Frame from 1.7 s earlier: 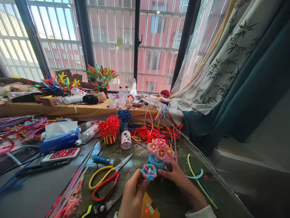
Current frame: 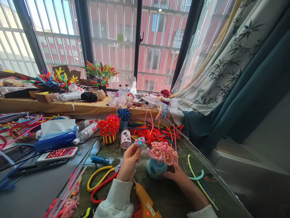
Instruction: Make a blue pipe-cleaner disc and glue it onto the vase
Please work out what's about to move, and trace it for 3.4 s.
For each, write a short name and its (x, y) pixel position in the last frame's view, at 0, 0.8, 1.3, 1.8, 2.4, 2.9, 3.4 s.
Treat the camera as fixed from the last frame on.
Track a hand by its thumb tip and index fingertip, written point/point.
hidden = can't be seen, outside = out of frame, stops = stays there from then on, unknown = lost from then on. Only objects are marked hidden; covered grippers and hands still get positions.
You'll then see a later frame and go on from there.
small blue and pink pipe-cleaner flower: (140, 142) (147, 140) (162, 142) (151, 149) (151, 145) (140, 142) (151, 173)
left hand: (142, 146)/(143, 147) (149, 145)/(148, 150) (159, 146)/(159, 148) (148, 151)/(150, 152) (150, 148)/(149, 150) (142, 147)/(141, 149) (153, 176)/(146, 183)

